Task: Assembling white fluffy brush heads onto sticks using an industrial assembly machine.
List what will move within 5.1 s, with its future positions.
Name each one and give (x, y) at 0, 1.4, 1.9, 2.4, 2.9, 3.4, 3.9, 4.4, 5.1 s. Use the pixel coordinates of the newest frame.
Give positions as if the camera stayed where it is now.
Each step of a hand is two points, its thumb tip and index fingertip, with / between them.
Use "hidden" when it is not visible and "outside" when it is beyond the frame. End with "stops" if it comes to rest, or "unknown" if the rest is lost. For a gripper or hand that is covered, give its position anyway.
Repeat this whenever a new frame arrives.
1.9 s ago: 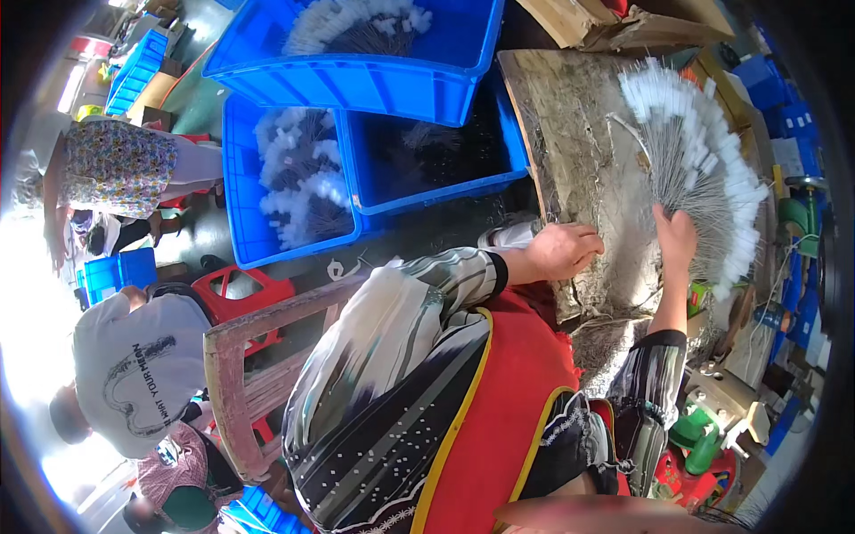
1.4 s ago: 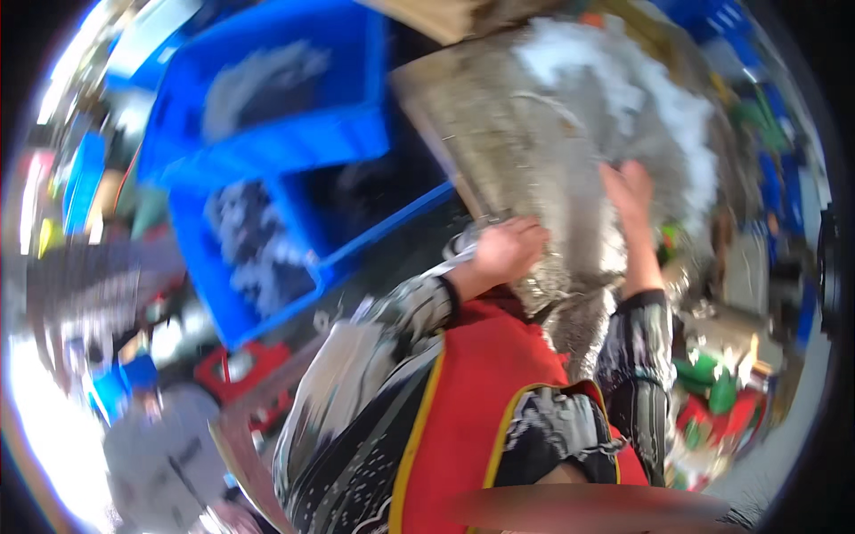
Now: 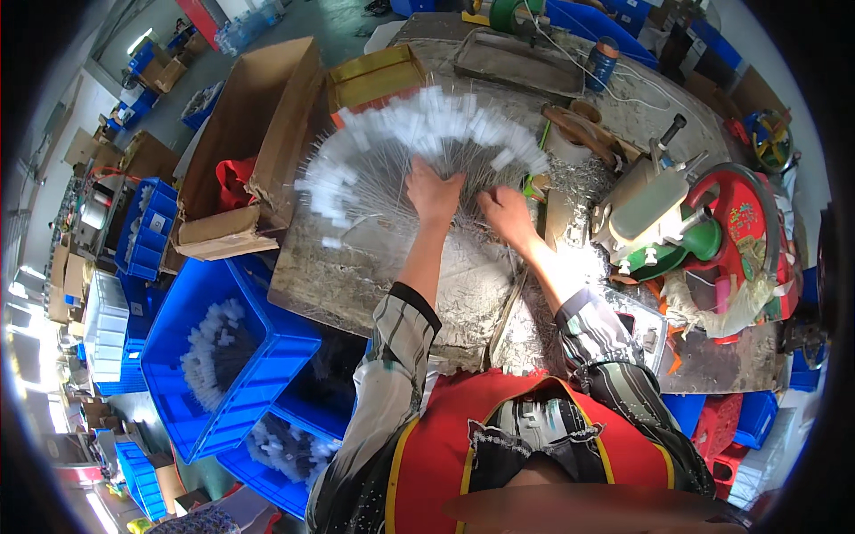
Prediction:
bundle of white wire-stem brushes: (417, 144) (401, 130) (458, 207) (492, 230) (416, 215) (515, 246) (471, 240) (446, 228) (462, 259)
left hand: (460, 175)/(416, 156) (440, 148)/(441, 132) (453, 242)/(503, 228) (483, 257)/(525, 270) (462, 238)/(453, 223) (505, 265)/(497, 239) (476, 267)/(466, 253) (465, 261)/(462, 254) (470, 324)/(484, 321)
right hand: (480, 199)/(485, 203) (502, 181)/(497, 179) (498, 234)/(484, 200) (507, 250)/(497, 256) (513, 216)/(512, 205) (568, 223)/(546, 178) (497, 273)/(487, 222) (518, 224)/(523, 186) (514, 185)/(495, 195)

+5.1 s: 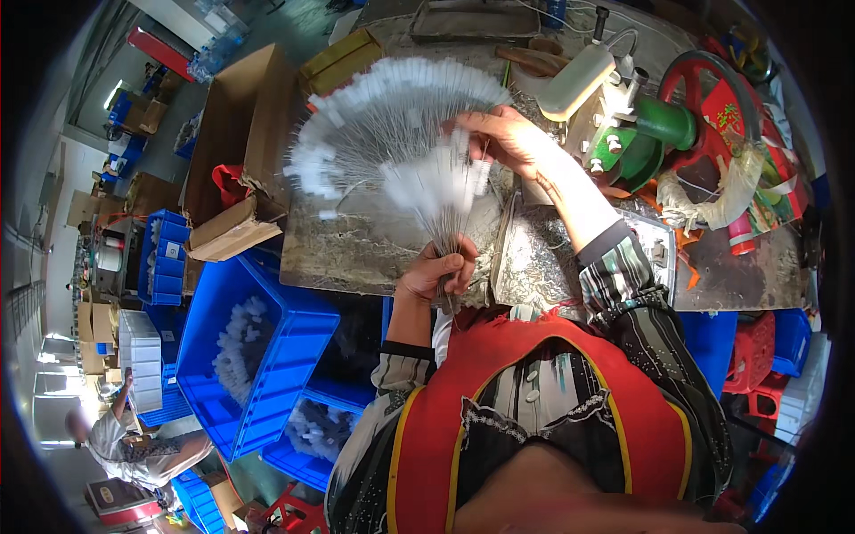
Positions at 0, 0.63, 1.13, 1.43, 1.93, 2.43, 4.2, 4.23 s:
bundle of white wire-stem brushes: (438, 198) (430, 185) (439, 185) (421, 187) (364, 203) (343, 225) (449, 201) (454, 200)
single white wire-stem brush: (458, 150) (485, 124) (474, 123) (484, 124) (490, 123) (483, 112) hidden hidden
left hand: (458, 257)/(473, 254) (424, 253)/(462, 224) (425, 245)/(462, 219) (422, 250)/(450, 223) (392, 259)/(404, 241) (383, 277)/(389, 263) (460, 217)/(455, 202) (457, 217)/(452, 204)
right hand: (465, 116)/(454, 131) (494, 85)/(485, 96) (476, 98)/(468, 113) (487, 83)/(473, 95) (534, 85)/(525, 85) (524, 87)/(522, 74) (469, 160)/(451, 124) (460, 170)/(445, 132)

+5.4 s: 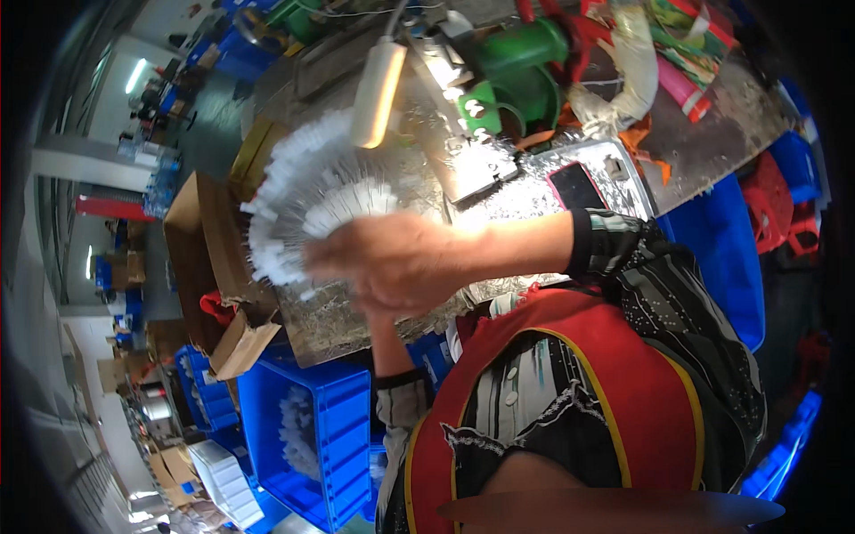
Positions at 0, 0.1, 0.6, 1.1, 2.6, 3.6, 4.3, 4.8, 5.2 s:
bundle of white wire-stem brushes: (353, 211) (368, 223) (372, 272) (391, 254) (452, 194) (453, 187) stops
press handwheel with cloth-wrapped handle: (631, 53) (631, 53) (631, 53) (631, 53) (606, 22) (626, 39) (621, 32) (618, 26) (613, 22)
left hand: (397, 257)/(384, 242) (393, 285)/(382, 265) (344, 318)/(354, 307) (369, 277)/(364, 269) (421, 179)/(418, 166) (422, 165)/(419, 154) (421, 168)/(415, 156) (420, 164)/(413, 157) (419, 161)/(409, 155)
right hand: (361, 302)/(317, 262) (381, 319)/(338, 302) (413, 277)/(414, 271) (441, 281)/(433, 267) (613, 57)/(626, 75) (609, 94)/(615, 108) (614, 86)/(619, 100) (618, 76)/(624, 89) (617, 76)/(621, 87)

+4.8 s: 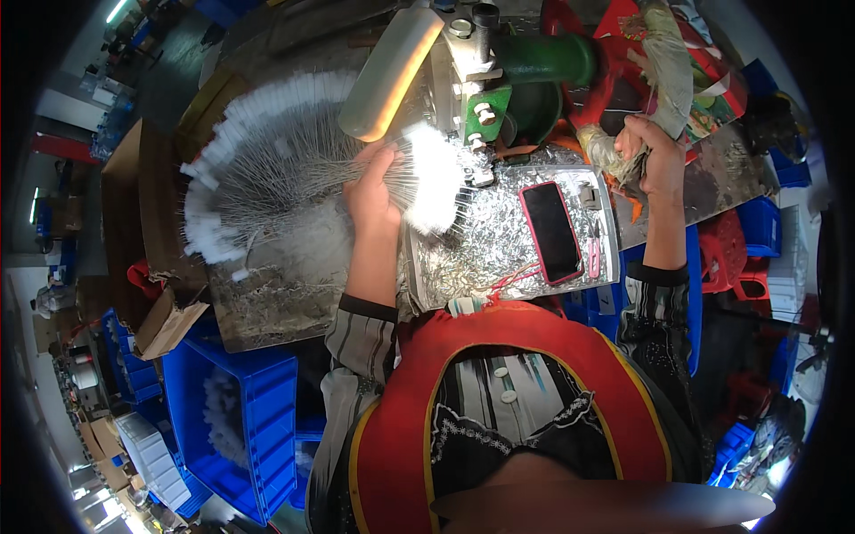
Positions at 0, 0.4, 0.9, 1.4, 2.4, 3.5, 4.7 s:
press handwheel with cloth-wrapped handle: (665, 80) (663, 75) (661, 79) (664, 78) (666, 83) (666, 79) (671, 97)
right hand: (633, 118)/(635, 132) (632, 118)/(632, 129) (632, 116)/(635, 134) (632, 118)/(635, 133) (628, 123)/(629, 132) (628, 124)/(630, 136) (618, 131)/(617, 147)

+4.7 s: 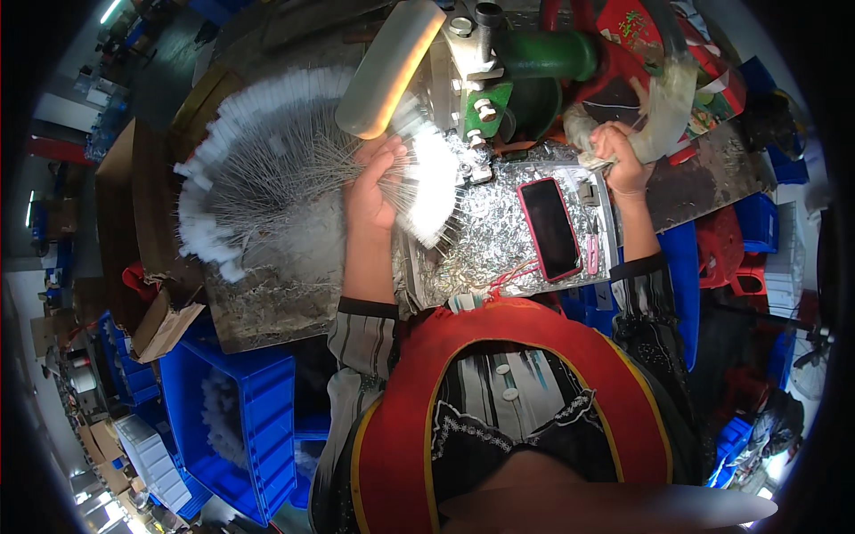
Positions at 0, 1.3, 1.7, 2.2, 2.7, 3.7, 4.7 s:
press handwheel with cloth-wrapped handle: (668, 93) (663, 71) (667, 86) (663, 75) stops
right hand: (615, 127)/(614, 144) (633, 111)/(640, 128) (615, 127)/(615, 142) (627, 118)/(632, 142) (627, 118)/(630, 128) (631, 112)/(635, 132) (634, 109)/(641, 136)

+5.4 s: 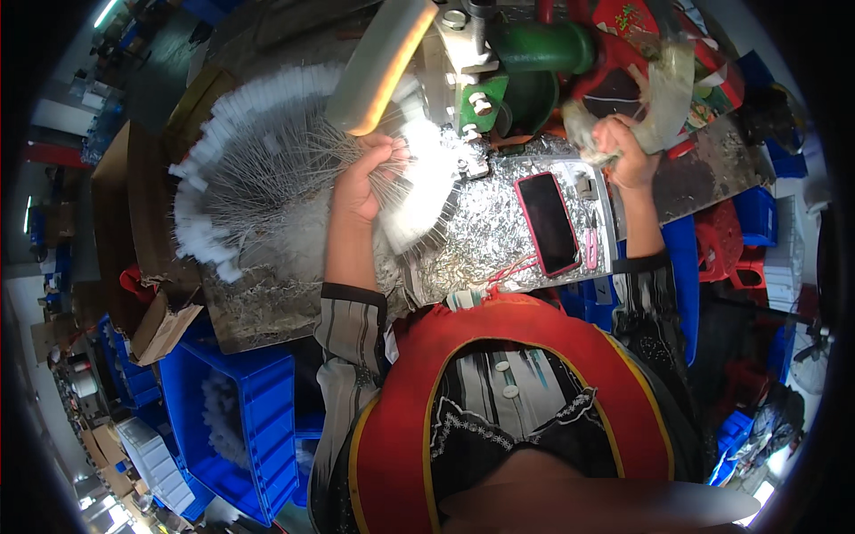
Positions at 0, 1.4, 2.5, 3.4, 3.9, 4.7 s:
press handwheel with cloth-wrapped handle: (668, 85) (671, 87) (666, 66) (666, 63) (664, 57) (668, 68)
left hand: (387, 148)/(386, 141) (388, 143)/(383, 133) (371, 134)/(364, 128) (364, 129)/(360, 128) (384, 149)/(381, 138) (380, 141)/(373, 135)
right hand: (614, 120)/(613, 136) (616, 121)/(612, 131) (631, 107)/(637, 128) (627, 110)/(629, 126) (634, 103)/(636, 119) (629, 113)/(626, 119)

